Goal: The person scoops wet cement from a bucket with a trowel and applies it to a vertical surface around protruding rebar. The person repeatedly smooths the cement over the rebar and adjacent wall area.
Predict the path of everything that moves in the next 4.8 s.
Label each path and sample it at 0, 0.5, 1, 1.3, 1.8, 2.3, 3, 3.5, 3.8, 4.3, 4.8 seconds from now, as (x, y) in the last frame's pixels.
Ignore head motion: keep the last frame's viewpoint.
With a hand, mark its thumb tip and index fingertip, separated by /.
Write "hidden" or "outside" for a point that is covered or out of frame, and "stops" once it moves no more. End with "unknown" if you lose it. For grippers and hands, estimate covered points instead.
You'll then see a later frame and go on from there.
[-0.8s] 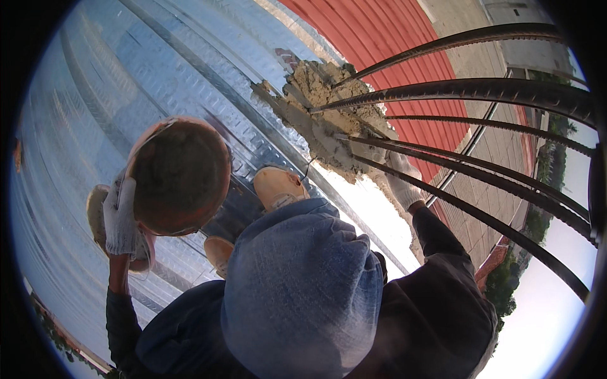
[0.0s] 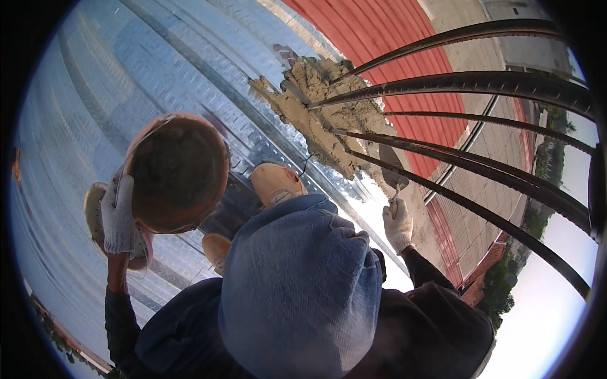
orange cement bucket: (176, 173) (177, 173) (177, 173) (177, 174) (177, 173) (174, 173) (174, 174) (176, 173) (175, 173) (181, 168) (137, 113)
metal trowel: (392, 168) (375, 150) (381, 166) (359, 190) (289, 115) (336, 157) (349, 169) (306, 142) (303, 144) (297, 138) (239, 88)
left hand: (125, 180)/(131, 172) (127, 179)/(134, 173) (125, 180)/(131, 176) (126, 179)/(132, 174) (128, 180)/(132, 171) (123, 188)/(125, 179) (123, 182)/(126, 176) (127, 179)/(132, 172) (132, 178)/(132, 163) (144, 171)/(143, 174) (96, 104)/(101, 109)
right hand: (386, 208)/(392, 202) (374, 176)/(382, 170) (380, 200)/(388, 191) (367, 230)/(371, 224) (303, 163)/(313, 156) (347, 200)/(353, 192) (361, 211)/(365, 202) (325, 185)/(331, 181) (325, 187)/(332, 182) (317, 183)/(323, 171) (271, 147)/(277, 126)

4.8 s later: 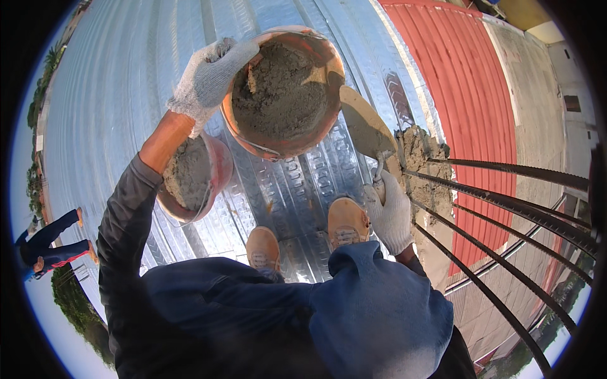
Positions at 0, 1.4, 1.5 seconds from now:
orange cement bucket: (283, 92) (312, 80) (310, 82)
metal trowel: (366, 127) (323, 95) (318, 97)
left hand: (252, 56)/(249, 63) (308, 31)/(315, 28) (305, 31)/(311, 29)
right hand: (368, 189)/(378, 174) (335, 134)/(346, 129) (327, 133)/(338, 130)

